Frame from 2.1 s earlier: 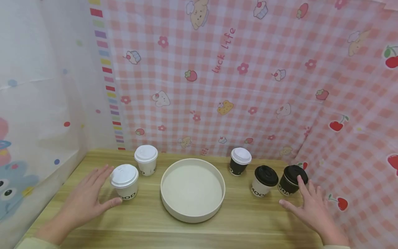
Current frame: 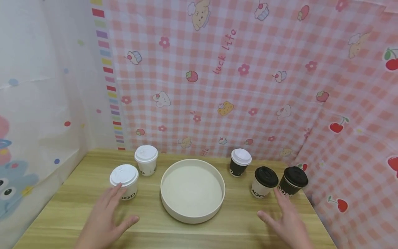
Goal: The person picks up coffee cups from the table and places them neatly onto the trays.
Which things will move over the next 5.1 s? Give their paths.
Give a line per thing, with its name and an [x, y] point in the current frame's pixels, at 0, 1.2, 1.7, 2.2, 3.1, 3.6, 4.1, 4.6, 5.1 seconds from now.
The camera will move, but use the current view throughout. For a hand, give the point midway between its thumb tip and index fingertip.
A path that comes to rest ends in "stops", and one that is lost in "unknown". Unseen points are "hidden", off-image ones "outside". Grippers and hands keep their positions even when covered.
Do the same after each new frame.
left hand: [136, 199] [169, 212] [175, 217] [176, 220] stops
right hand: [262, 196] [246, 204] [243, 207] [241, 208] [249, 196] [269, 175] [262, 178] [259, 177] [257, 173]

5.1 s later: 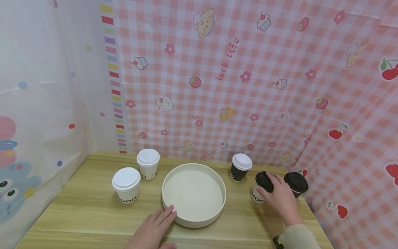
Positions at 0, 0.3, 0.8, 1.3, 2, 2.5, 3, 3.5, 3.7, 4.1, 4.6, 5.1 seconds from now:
white coffee cup with black lid: [263, 187] [263, 187] [265, 188] [262, 183] [242, 180] [224, 186] [216, 192] [215, 195] stops
right hand: [258, 177] [257, 177] [260, 176] [258, 171] [238, 171] [221, 177] [212, 183] [211, 186] stops

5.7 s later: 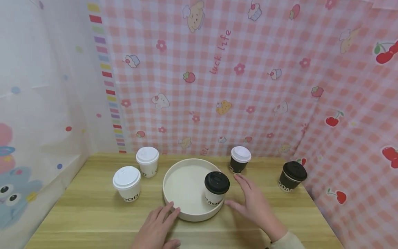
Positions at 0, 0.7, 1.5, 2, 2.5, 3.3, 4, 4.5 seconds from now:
left hand: [180, 219] [184, 224] [189, 228] stops
right hand: [228, 185] [260, 180] [290, 160] [284, 160] [286, 166] [284, 164] stops

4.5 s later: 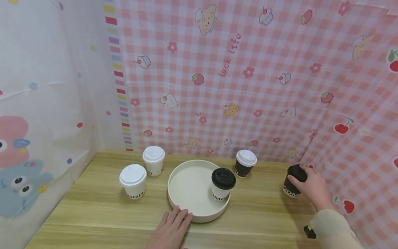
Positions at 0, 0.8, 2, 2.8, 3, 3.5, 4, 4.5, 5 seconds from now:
black coffee cup with black lid: [295, 181] [284, 185] [245, 196] [211, 196] [208, 197] stops
right hand: [289, 169] [276, 174] [239, 188] [205, 193] [203, 195] [201, 195] [202, 195] [202, 192] [202, 191]

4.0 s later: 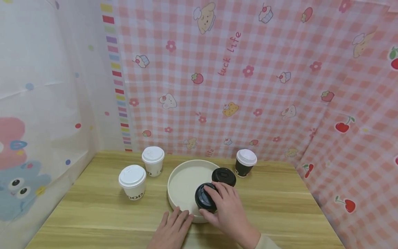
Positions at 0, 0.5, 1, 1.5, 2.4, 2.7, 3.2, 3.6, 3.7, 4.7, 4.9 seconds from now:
right hand: [202, 195] [202, 193] [202, 192] [202, 192] [204, 194] [207, 195] [222, 193] [235, 185] [238, 182] [247, 158] [245, 156]

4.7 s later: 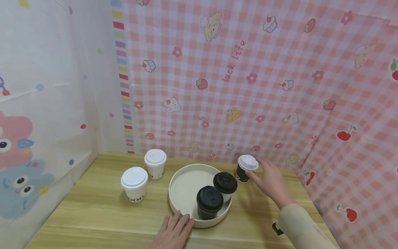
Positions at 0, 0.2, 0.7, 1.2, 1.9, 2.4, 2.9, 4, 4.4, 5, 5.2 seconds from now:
left hand: [195, 231] [195, 231] [192, 229] [176, 211] [176, 214] [179, 221] [191, 230] [198, 232] stops
right hand: [249, 163] [247, 161] [247, 160] [247, 159] [244, 158] [243, 159] stops

